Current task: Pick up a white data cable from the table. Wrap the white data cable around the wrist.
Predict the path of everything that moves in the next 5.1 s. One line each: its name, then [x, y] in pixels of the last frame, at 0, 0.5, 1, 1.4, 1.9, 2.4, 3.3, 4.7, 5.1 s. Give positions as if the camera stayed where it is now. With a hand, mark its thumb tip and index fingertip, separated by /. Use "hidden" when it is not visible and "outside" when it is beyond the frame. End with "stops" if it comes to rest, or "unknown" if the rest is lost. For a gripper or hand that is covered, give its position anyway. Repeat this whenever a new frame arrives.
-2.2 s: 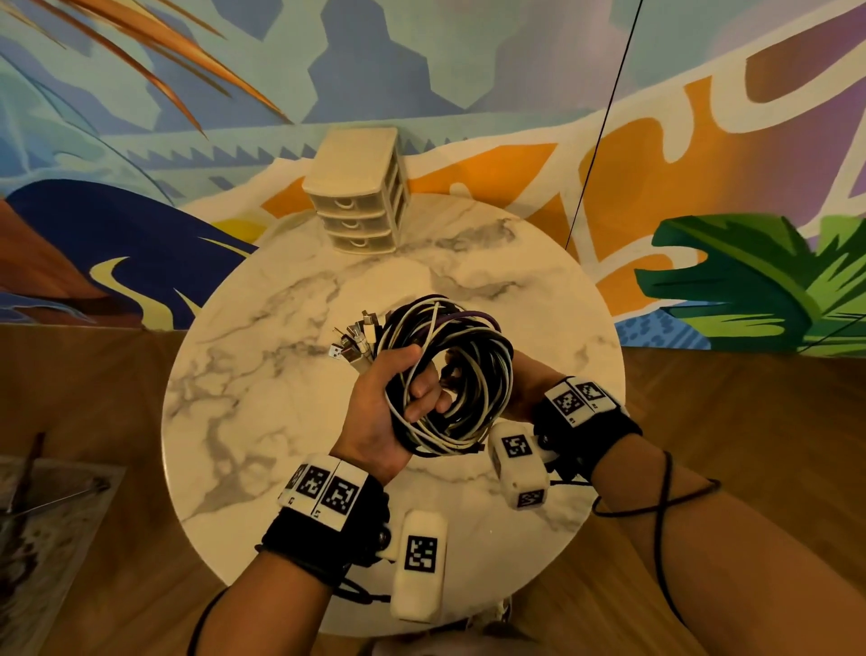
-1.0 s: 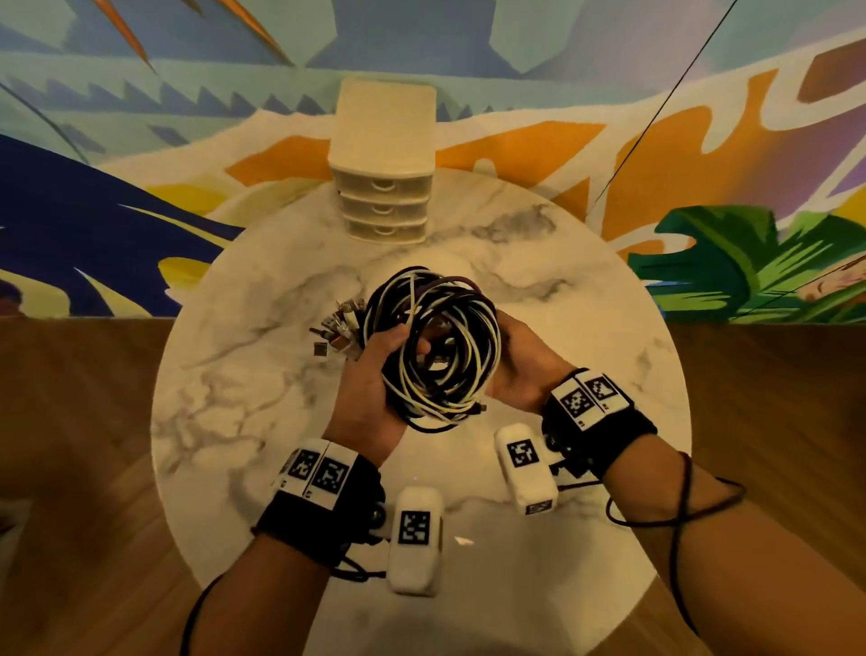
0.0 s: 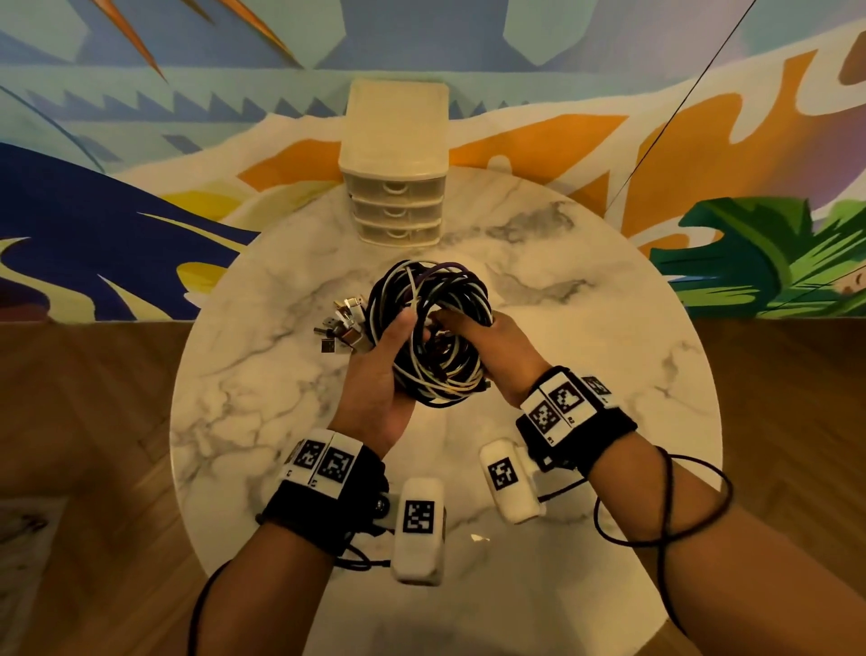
coiled bundle of black and white cables: [428, 330] [416, 319] [409, 290] [309, 268] [334, 269] [366, 279] [387, 293] [371, 280] [383, 313]
translucent plastic drawer: [398, 234] [398, 234] [398, 234] [398, 234] [397, 235] [408, 270] [399, 235] stops
left hand: [416, 315]/[426, 302] [424, 319]/[407, 302] [408, 290]/[403, 278] [314, 261]/[303, 257] [333, 263]/[330, 255] [367, 263]/[367, 262] [389, 279]/[382, 277] [366, 276]/[378, 266] [376, 303]/[388, 280]
right hand: [436, 317]/[432, 321] [433, 306]/[428, 310] [421, 281]/[414, 282] [398, 272]/[398, 254] [390, 281]/[393, 249] [392, 360]/[392, 327] [437, 296]/[437, 283] [461, 287]/[454, 315] [427, 279]/[406, 287]

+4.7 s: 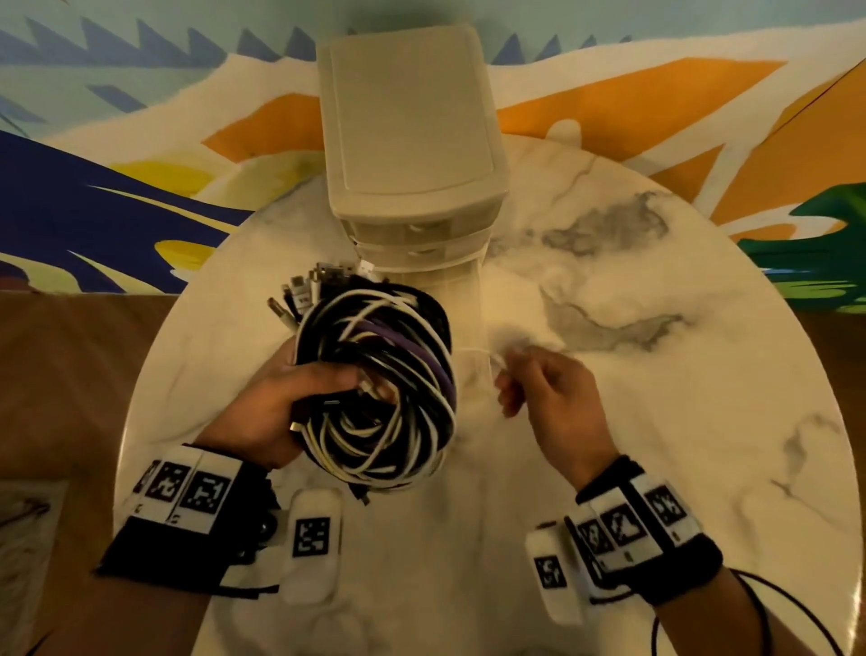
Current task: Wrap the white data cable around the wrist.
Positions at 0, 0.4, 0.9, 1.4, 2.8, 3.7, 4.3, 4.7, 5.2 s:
coiled bundle of black and white cables: [376, 383] [395, 414] [408, 430] [421, 427] [432, 338] [443, 332] [437, 336] [429, 333] [433, 329]
left hand: [366, 395]/[389, 341] [384, 425]/[404, 373] [397, 421]/[418, 387] [412, 418]/[426, 394] [431, 316]/[425, 304] [421, 315]/[406, 312] [430, 295]/[394, 326] [420, 306]/[382, 307] [428, 340]/[390, 287]
right hand: [513, 349]/[501, 389] [465, 345]/[431, 347] [491, 310]/[478, 309] [466, 387]/[447, 390] [474, 356]/[493, 311] [488, 373]/[490, 374] [441, 342]/[478, 283] [444, 340]/[484, 283] [433, 343]/[479, 283]

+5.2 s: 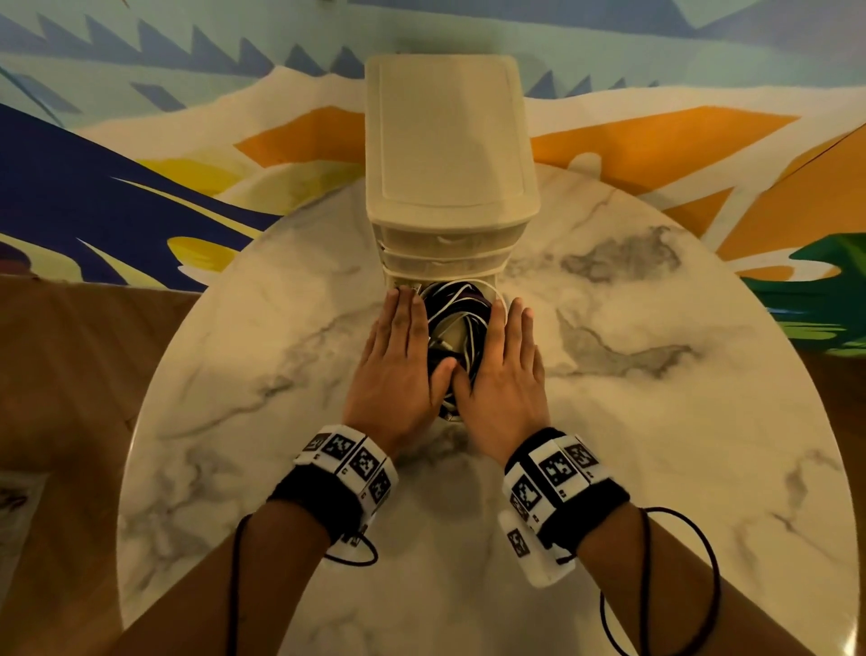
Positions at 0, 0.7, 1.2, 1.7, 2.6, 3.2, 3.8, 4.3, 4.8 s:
coiled bundle of black and white cables: [455, 342] [453, 337] [455, 334] [456, 334] [458, 331] [456, 328] [454, 328] [455, 326] [449, 316]
left hand: [450, 352]/[414, 298] [447, 349]/[418, 292] [444, 344]/[421, 281] [449, 336]/[429, 273] [439, 325]/[424, 269] [436, 321]/[424, 266] [437, 323]/[422, 263] [439, 322]/[423, 263] [439, 325]/[422, 270]
right hand: [454, 356]/[502, 301] [463, 348]/[491, 288] [452, 344]/[499, 283] [460, 324]/[479, 270] [459, 397]/[471, 321] [448, 399]/[465, 318] [448, 398]/[463, 315] [443, 388]/[462, 317] [448, 369]/[466, 289]

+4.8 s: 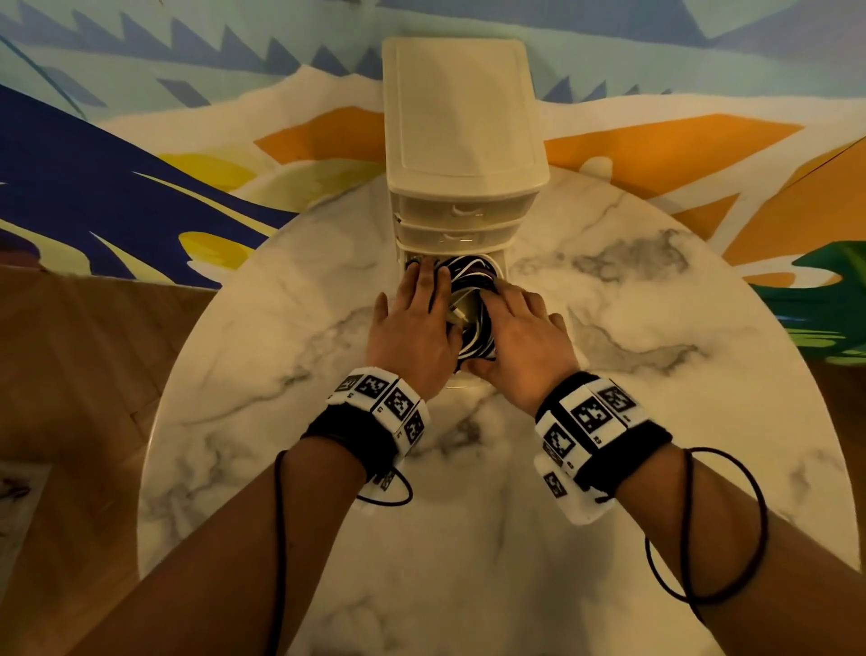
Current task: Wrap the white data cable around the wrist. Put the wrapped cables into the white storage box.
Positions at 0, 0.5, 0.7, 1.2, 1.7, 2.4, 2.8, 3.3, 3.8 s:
coiled bundle of black and white cables: [465, 311] [457, 297] [451, 296] [450, 300] [463, 286] [440, 269] [437, 260] [434, 249] hidden
translucent plastic drawer: [460, 319] [460, 319] [460, 319] [444, 301] [455, 284] [438, 271] [434, 257] [428, 235] [427, 235]
left hand: [456, 320]/[439, 266] [468, 322]/[441, 270] [457, 319]/[435, 264] [460, 370]/[429, 281] [472, 330]/[432, 259] [426, 295]/[402, 242] [421, 306]/[410, 259] [417, 299]/[403, 269] [430, 311]/[423, 260]
right hand: [463, 362]/[482, 285] [457, 344]/[474, 262] [446, 333]/[471, 259] [436, 366]/[469, 279] [471, 334]/[486, 259] [457, 309]/[466, 279] [457, 294]/[462, 267] [454, 282]/[463, 277] [455, 296]/[450, 247]

